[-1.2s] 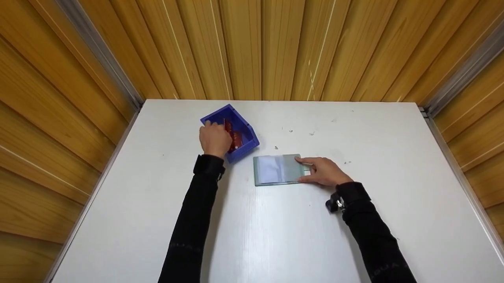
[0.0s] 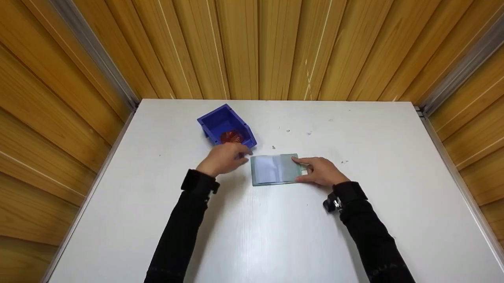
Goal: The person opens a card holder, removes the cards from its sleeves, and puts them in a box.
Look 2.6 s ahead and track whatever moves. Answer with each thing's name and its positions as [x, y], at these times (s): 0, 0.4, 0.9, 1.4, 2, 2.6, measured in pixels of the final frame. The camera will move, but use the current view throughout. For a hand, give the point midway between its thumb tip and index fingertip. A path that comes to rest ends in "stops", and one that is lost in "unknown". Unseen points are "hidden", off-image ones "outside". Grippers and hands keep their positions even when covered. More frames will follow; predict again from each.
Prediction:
left hand: [253, 160] [268, 179] [266, 178] [271, 158] [266, 176] [264, 175]
right hand: [298, 172] [297, 173] [298, 179] [284, 171] [299, 169] [300, 172]

